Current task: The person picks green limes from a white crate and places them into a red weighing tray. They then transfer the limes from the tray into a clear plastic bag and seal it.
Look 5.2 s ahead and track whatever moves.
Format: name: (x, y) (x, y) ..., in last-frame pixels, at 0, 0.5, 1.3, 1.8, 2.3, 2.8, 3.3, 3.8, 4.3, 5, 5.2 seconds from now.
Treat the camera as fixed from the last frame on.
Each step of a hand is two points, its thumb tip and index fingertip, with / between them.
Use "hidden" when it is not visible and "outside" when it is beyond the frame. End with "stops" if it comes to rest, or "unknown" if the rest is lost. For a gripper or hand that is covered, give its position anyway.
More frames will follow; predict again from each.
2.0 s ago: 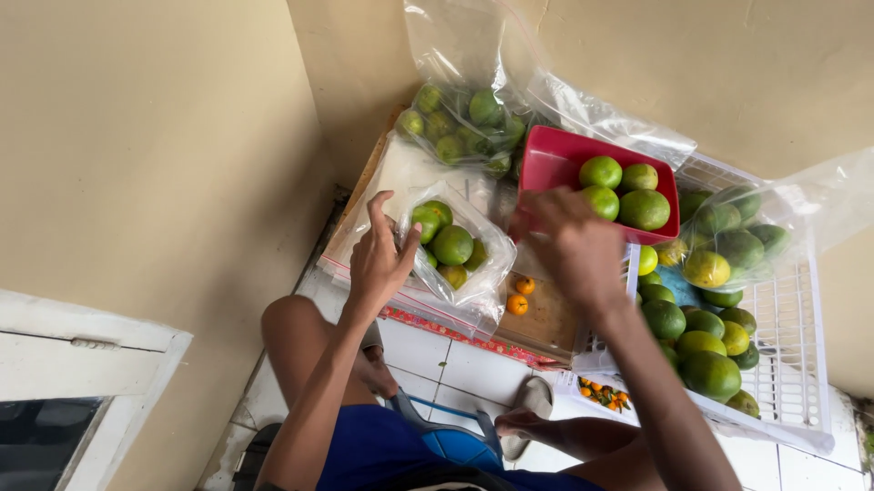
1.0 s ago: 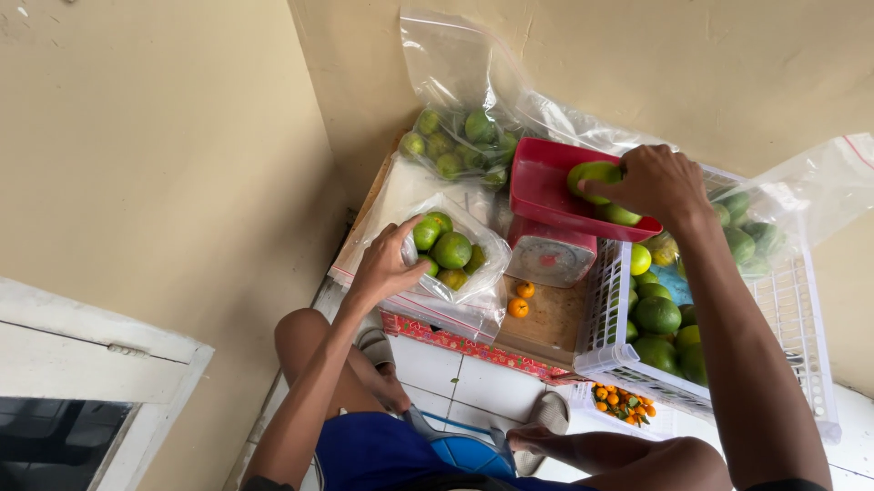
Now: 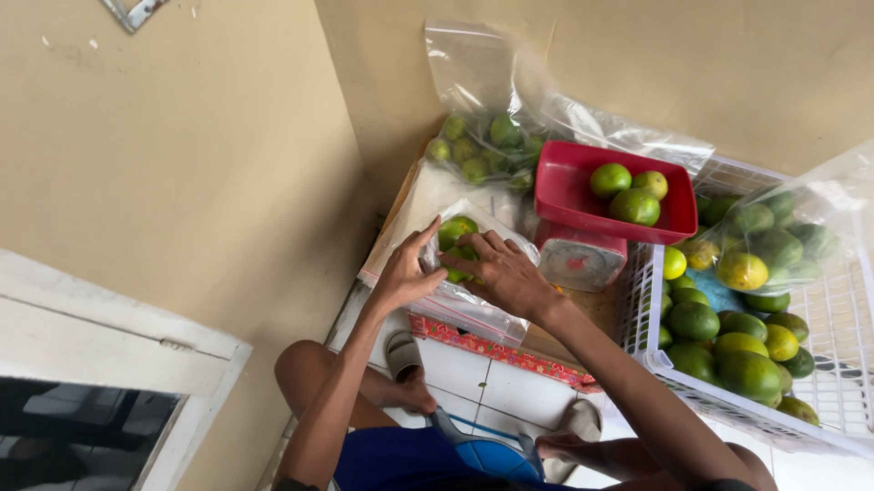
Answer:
green lime: (460, 262) (462, 275) stops
large green lime: (635, 207) (635, 207) (631, 206) (644, 168) (465, 218) stops
left hand: (444, 282)/(443, 216) (446, 251)/(439, 221) (443, 251)/(448, 236) (434, 245)/(446, 206) (431, 250)/(430, 231) (432, 252)/(446, 215) (434, 259)/(447, 213) (433, 262)/(448, 215) (442, 256)/(448, 214) (446, 261)/(448, 214) (443, 258)/(442, 210)
right hand: (468, 284)/(444, 261) (479, 283)/(464, 269) (608, 213)/(663, 226) (624, 183)/(683, 169) (454, 235)/(484, 217) (457, 236)/(487, 217) (464, 234)/(476, 203) (467, 241)/(477, 205) (481, 245)/(491, 217) (516, 274)/(528, 237) (528, 275)/(530, 252)

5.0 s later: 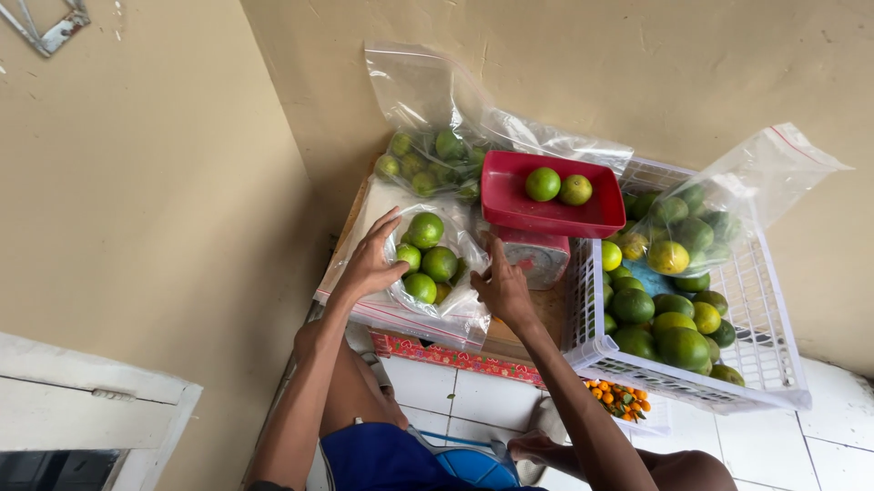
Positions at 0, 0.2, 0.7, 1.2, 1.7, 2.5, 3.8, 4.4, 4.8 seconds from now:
round green lime: (542, 184) (542, 184) (542, 184) (543, 185) (564, 148) (462, 276) stops
small yellow-green lime: (575, 190) (575, 190) (575, 190) (575, 190) (575, 190) (575, 190) (571, 190) (571, 147) (446, 255)
right hand: (471, 275)/(479, 239) (483, 274)/(482, 253) (500, 264)/(489, 258) (533, 200)/(558, 172) (551, 169)/(582, 127) (461, 299)/(468, 259) (556, 195)/(579, 166) (564, 172)/(581, 129) (446, 279)/(452, 239)

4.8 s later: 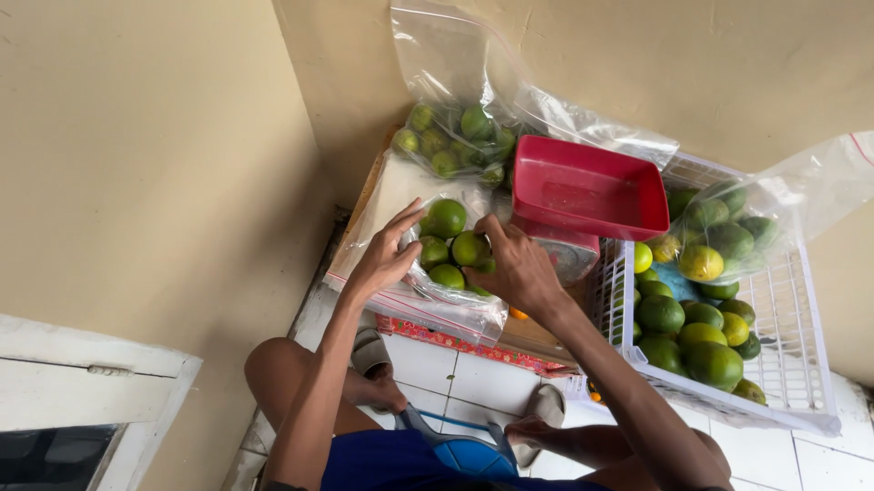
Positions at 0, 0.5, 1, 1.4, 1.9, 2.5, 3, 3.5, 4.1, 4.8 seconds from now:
small yellow-green lime: (470, 248) (467, 270) stops
left hand: (421, 253)/(431, 214) (417, 245)/(427, 211) (427, 239)/(402, 221) (402, 234)/(396, 231) (417, 235)/(408, 237) (411, 229)/(414, 230) (412, 225)/(410, 226) (399, 231)/(397, 221) (423, 217)/(414, 220) (397, 211)/(411, 201)
right hand: (470, 277)/(481, 234) (503, 257)/(511, 247) (503, 257)/(512, 261) (514, 261)/(517, 261) (520, 239)/(510, 267) (510, 263)/(510, 275) (515, 253)/(521, 255) (525, 257)/(530, 261) (495, 246)/(508, 255) (515, 249)/(519, 248)

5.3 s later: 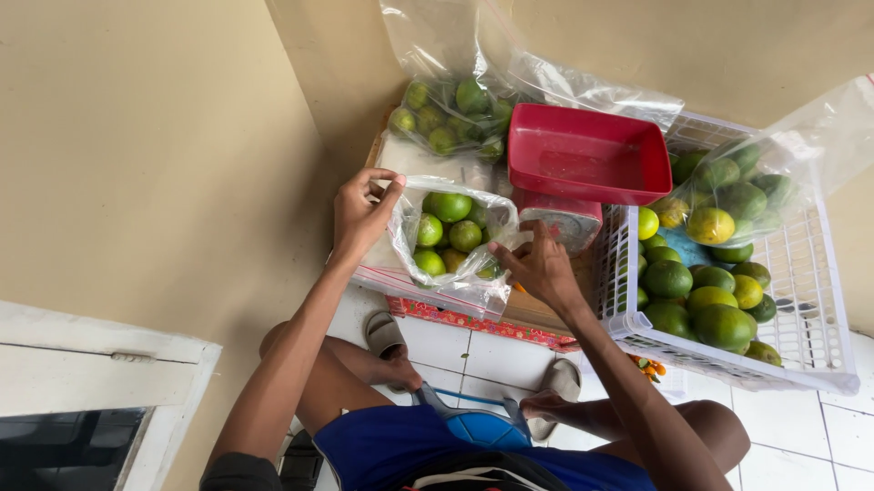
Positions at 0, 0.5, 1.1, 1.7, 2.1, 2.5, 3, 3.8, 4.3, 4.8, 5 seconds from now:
left hand: (399, 181)/(394, 178) (404, 236)/(393, 231) (382, 220)/(383, 212) (392, 210)/(386, 203) (385, 186)/(370, 191) (386, 248)/(386, 226) (370, 225)/(363, 210) (384, 219)/(386, 217) (354, 197)/(352, 194) (372, 193)/(367, 192) (355, 185)/(373, 188)
right hand: (493, 246)/(518, 236) (510, 247)/(520, 249) (522, 249)/(532, 237) (515, 228)/(525, 227) (525, 220)/(537, 213) (505, 263)/(514, 253) (536, 236)/(543, 224) (524, 243)/(529, 242) (553, 225)/(551, 206) (529, 250)/(535, 241) (544, 244)/(543, 246)

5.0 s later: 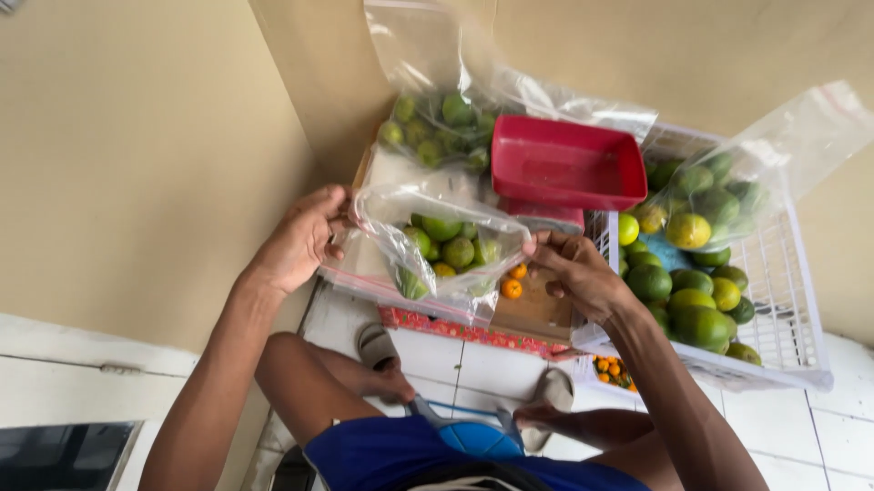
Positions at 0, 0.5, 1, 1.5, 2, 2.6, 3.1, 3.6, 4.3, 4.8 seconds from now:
left hand: (341, 193)/(359, 196) (337, 212)/(333, 200) (321, 203)/(335, 193) (315, 202)/(335, 183) (321, 193)/(346, 178) (310, 187)/(346, 182) (327, 208)/(341, 200) (349, 194)/(356, 159) (375, 199)/(376, 182) (374, 200)/(375, 197)
right hand: (524, 247)/(523, 250) (543, 242)/(556, 239) (541, 253)/(540, 240) (555, 235)/(565, 236) (564, 221)/(556, 207) (566, 233)/(558, 239) (577, 212)/(585, 233) (578, 207)/(583, 211) (409, 214)/(411, 203) (405, 203)/(408, 202)

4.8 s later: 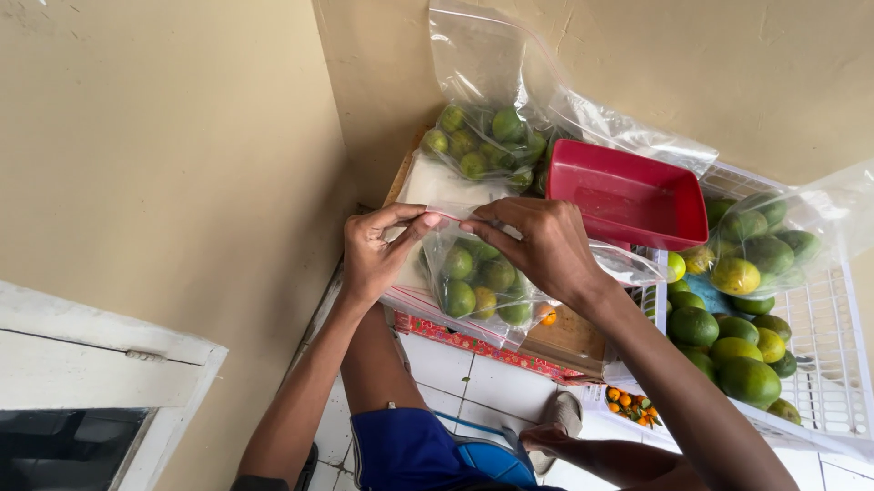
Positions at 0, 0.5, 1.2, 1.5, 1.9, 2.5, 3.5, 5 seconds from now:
left hand: (436, 217)/(438, 213) (437, 225)/(439, 218) (428, 222)/(430, 214) (432, 224)/(436, 218) (429, 224)/(433, 218) (436, 229)/(441, 226) (445, 228)/(447, 228) (440, 232)/(443, 236)
right hand: (471, 224)/(473, 223) (459, 223)/(454, 224) (455, 221)/(447, 219) (448, 228)/(450, 220) (451, 224)/(452, 222) (454, 230)/(456, 228) (471, 230)/(478, 235) (476, 239)/(479, 234)

